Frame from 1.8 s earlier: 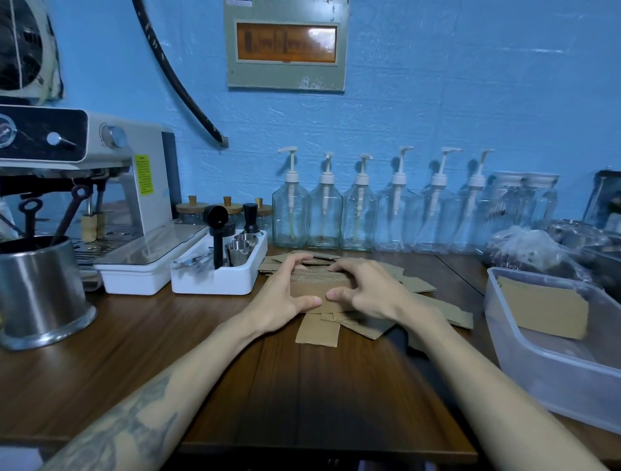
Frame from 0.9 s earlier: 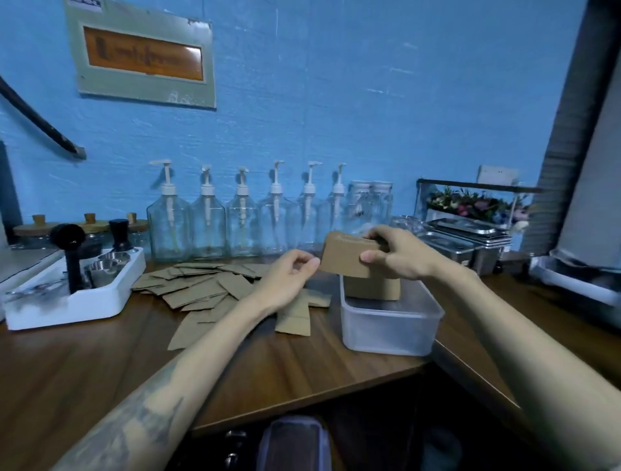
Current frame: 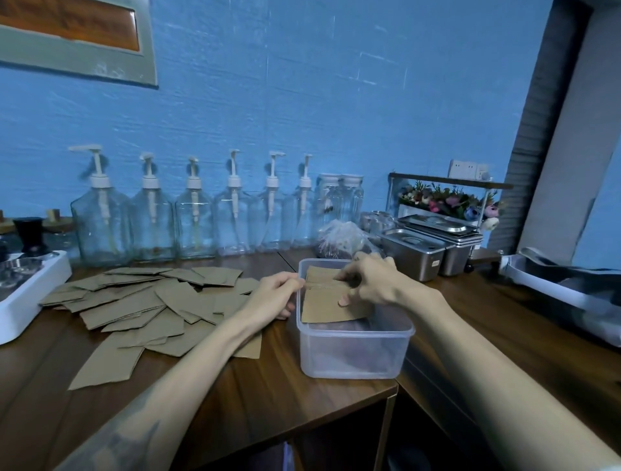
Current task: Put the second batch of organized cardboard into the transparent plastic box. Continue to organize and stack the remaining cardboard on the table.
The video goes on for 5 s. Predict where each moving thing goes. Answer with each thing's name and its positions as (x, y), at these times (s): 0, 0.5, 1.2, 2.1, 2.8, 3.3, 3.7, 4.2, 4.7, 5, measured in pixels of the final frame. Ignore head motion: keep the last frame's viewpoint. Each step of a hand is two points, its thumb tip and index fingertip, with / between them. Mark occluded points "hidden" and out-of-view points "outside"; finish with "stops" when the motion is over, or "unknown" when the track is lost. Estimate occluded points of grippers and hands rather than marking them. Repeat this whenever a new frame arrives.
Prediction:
growing stack of brown cardboard sleeves: hidden hidden hidden hidden (218, 313) (137, 307) (138, 301) (174, 279) stops
left hand: (298, 279)/(307, 280) (298, 276)/(305, 279) (262, 268)/(254, 250) (139, 319)/(139, 302) (136, 324)/(140, 310) (121, 309)/(125, 302) (109, 296)/(101, 298) (98, 295)/(102, 294) (121, 315)/(122, 297) (112, 324)/(119, 312)
right hand: (336, 300)/(333, 275) (335, 297)/(334, 272) (299, 273)/(301, 253) (193, 326)/(221, 285) (220, 335)/(227, 292) (128, 314)/(130, 306) (170, 303)/(169, 290) (201, 282)/(199, 277) stops

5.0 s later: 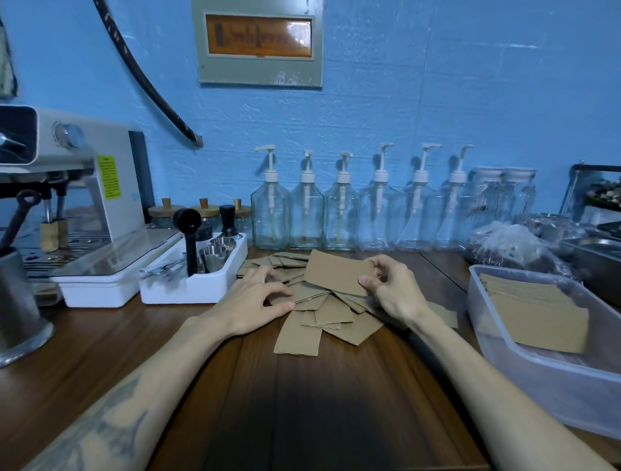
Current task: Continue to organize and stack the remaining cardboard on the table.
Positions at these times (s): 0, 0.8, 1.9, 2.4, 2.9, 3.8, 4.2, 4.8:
growing stack of brown cardboard sleeves: (339, 272) (342, 262) (335, 286) (320, 288) (341, 267) (353, 273) (352, 260) (321, 286)
brown cardboard sleeve: (299, 292) (285, 284) (297, 289) hidden hidden hidden hidden hidden
brown cardboard sleeve: hidden hidden hidden hidden (301, 298) (327, 294) (323, 288) hidden
left hand: (294, 302)/(294, 292) (277, 309)/(272, 270) (292, 296)/(294, 265) (314, 286)/(314, 274) (288, 283)/(283, 271) (342, 294)/(322, 290) (306, 283)/(298, 281) (295, 283)/(284, 280)
right hand: (361, 277)/(362, 271) (364, 270)/(366, 267) (362, 291)/(346, 266) (335, 290)/(329, 267) (366, 276)/(362, 247) (377, 283)/(367, 261) (375, 273)/(373, 250) (365, 295)/(340, 267)

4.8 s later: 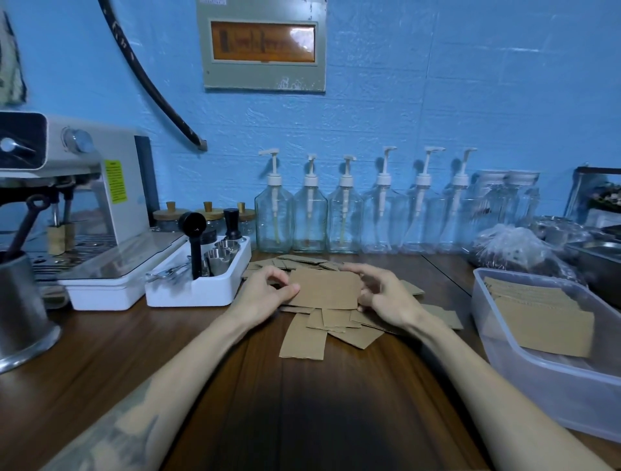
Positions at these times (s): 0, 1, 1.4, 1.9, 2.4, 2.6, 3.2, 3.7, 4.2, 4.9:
growing stack of brown cardboard sleeves: (324, 289) (343, 270) (341, 271) (345, 263) (348, 261) (341, 272) (330, 286) (317, 291) (335, 274) (339, 266)
brown cardboard sleeve: hidden (296, 295) (296, 295) (302, 292) (294, 267) (282, 286) (310, 290) hidden hidden hidden
left hand: (299, 286)/(288, 283) (292, 289)/(287, 280) (304, 296)/(272, 294) (292, 316)/(282, 285) (272, 255)/(258, 240) (288, 265)/(285, 248) (311, 295)/(300, 246) (311, 290)/(308, 263) (296, 289)/(284, 277) (295, 314)/(283, 290)
right hand: (369, 298)/(344, 270) (367, 279)/(360, 256) (365, 281)/(358, 258) (368, 276)/(365, 253) (372, 274)/(369, 251) (366, 280)/(359, 257) (357, 293)/(332, 266) (337, 294)/(328, 266) (362, 281)/(354, 258) (366, 275)/(361, 251)

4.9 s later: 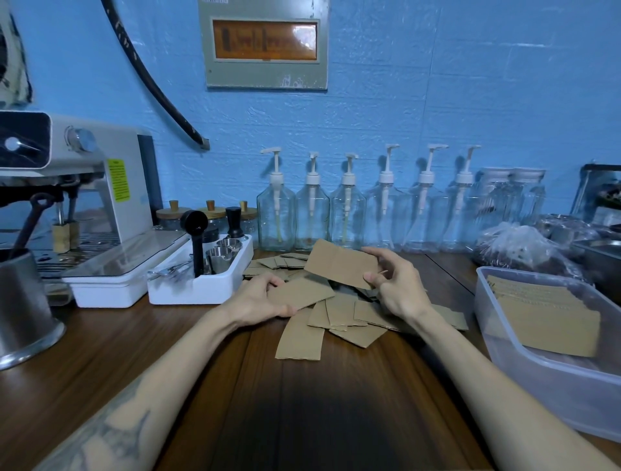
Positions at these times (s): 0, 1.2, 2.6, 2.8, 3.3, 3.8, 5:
growing stack of brown cardboard sleeves: (341, 264) (321, 288) (308, 290) stops
brown cardboard sleeve: hidden hidden (375, 313) (377, 314) (368, 288) (356, 275) hidden
left hand: (296, 312)/(284, 288) (305, 289)/(293, 252) (298, 296)/(303, 268) (300, 301)/(303, 271) (301, 302)/(298, 274) (297, 288)/(297, 276) (300, 298)/(301, 274)
right hand: (368, 273)/(362, 249) (357, 291)/(332, 267) (380, 311)/(384, 292) (383, 315)/(381, 292) (351, 309)/(358, 255) (371, 256)/(371, 239) (352, 292)/(345, 265)

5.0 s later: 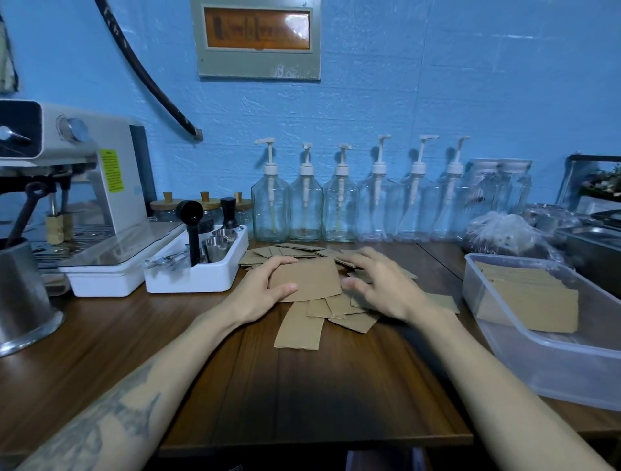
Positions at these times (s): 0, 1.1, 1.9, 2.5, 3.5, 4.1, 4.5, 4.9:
brown cardboard sleeve: (440, 303) (399, 289) (319, 277) hidden hidden hidden hidden hidden
brown cardboard sleeve: (379, 303) (379, 303) hidden hidden (367, 278) (315, 276) hidden hidden
left hand: (295, 284)/(296, 261) (293, 285)/(292, 264) (305, 280)/(294, 263) (295, 287)/(294, 265) (293, 285)/(291, 263) (300, 269)/(295, 261) (297, 286)/(294, 263) (296, 283)/(294, 265)
right hand: (345, 278)/(339, 253) (387, 290)/(391, 276) (346, 273)/(343, 269) (330, 281)/(317, 250) (367, 272)/(367, 254) (330, 278)/(341, 267) (321, 269)/(319, 230) (324, 281)/(306, 255)

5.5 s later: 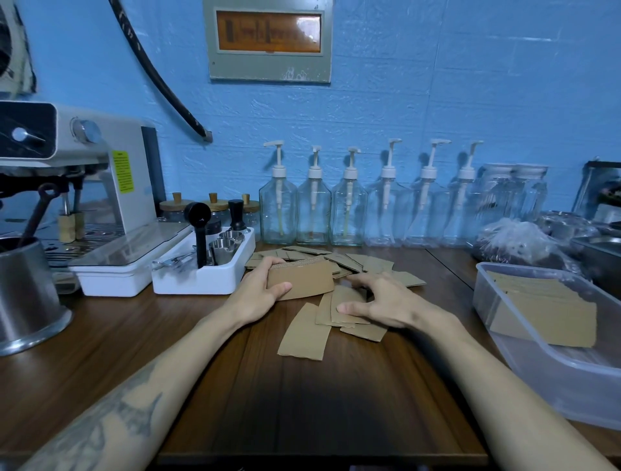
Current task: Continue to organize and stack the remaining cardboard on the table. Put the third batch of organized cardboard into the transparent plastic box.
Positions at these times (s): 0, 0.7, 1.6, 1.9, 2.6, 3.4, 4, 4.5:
growing stack of brown cardboard sleeves: (301, 279) (300, 280) (291, 281) (305, 285) (303, 285) (342, 266) (577, 276) (540, 329)
brown cardboard sleeve: (347, 304) (354, 297) (328, 283) hidden hidden hidden hidden hidden
left hand: (289, 282)/(286, 263) (290, 283)/(285, 263) (303, 302)/(289, 262) (304, 288)/(292, 265) (297, 287)/(293, 268) (331, 278)/(317, 246) (522, 295)/(495, 292) (503, 305)/(498, 298)
right hand: (337, 305)/(346, 276) (359, 292)/(361, 266) (355, 289)/(335, 257) (330, 291)/(322, 243) (323, 277)/(319, 253) (354, 269)/(356, 246) (609, 291)/(610, 259) (553, 337)/(545, 309)

